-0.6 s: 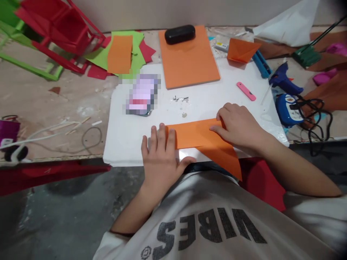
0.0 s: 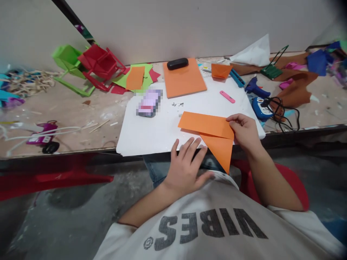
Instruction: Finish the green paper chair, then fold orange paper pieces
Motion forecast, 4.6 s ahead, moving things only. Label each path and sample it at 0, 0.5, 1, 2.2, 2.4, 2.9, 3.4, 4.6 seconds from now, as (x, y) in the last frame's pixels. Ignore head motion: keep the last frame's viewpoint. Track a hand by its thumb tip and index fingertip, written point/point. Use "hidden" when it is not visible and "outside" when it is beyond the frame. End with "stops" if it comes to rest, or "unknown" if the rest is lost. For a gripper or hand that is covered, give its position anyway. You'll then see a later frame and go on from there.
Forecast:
folded orange paper: (213, 131) (207, 140) (186, 136) (187, 132) (187, 131) stops
pink paper cutter: (227, 97) (227, 97) (227, 97) (225, 96) (222, 99) (199, 135) (204, 131) (211, 118)
left hand: (213, 170)/(206, 148) (198, 172)/(207, 169) (133, 146)/(135, 131) (195, 155)/(197, 149) (193, 149)/(201, 149) (190, 149)/(196, 145) (189, 149)/(188, 137) (183, 140)/(178, 125)
right hand: (226, 123)/(227, 121) (225, 136)/(223, 134) (193, 161)/(189, 151) (229, 102)/(228, 95) (226, 102)/(224, 102) (204, 136)/(203, 137) (206, 133)/(208, 134) (208, 117)/(214, 122)

